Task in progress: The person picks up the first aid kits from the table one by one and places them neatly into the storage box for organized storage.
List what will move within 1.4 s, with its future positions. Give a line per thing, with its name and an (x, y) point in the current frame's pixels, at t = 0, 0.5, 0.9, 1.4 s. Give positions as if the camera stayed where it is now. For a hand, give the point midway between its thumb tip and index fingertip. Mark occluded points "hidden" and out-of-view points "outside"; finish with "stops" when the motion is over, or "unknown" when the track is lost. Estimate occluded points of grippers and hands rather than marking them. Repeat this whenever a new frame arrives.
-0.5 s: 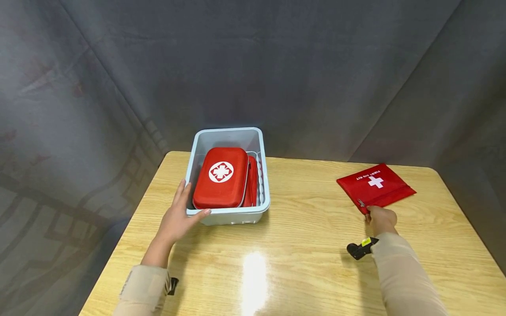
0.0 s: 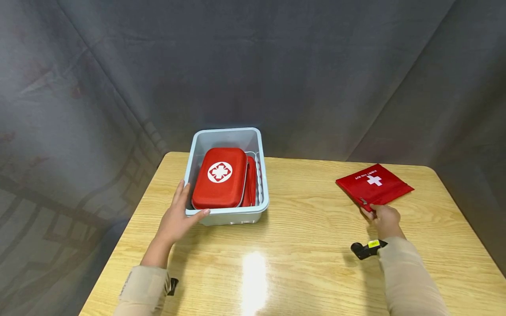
right hand: (378, 204) (386, 201) (389, 196) (386, 194)

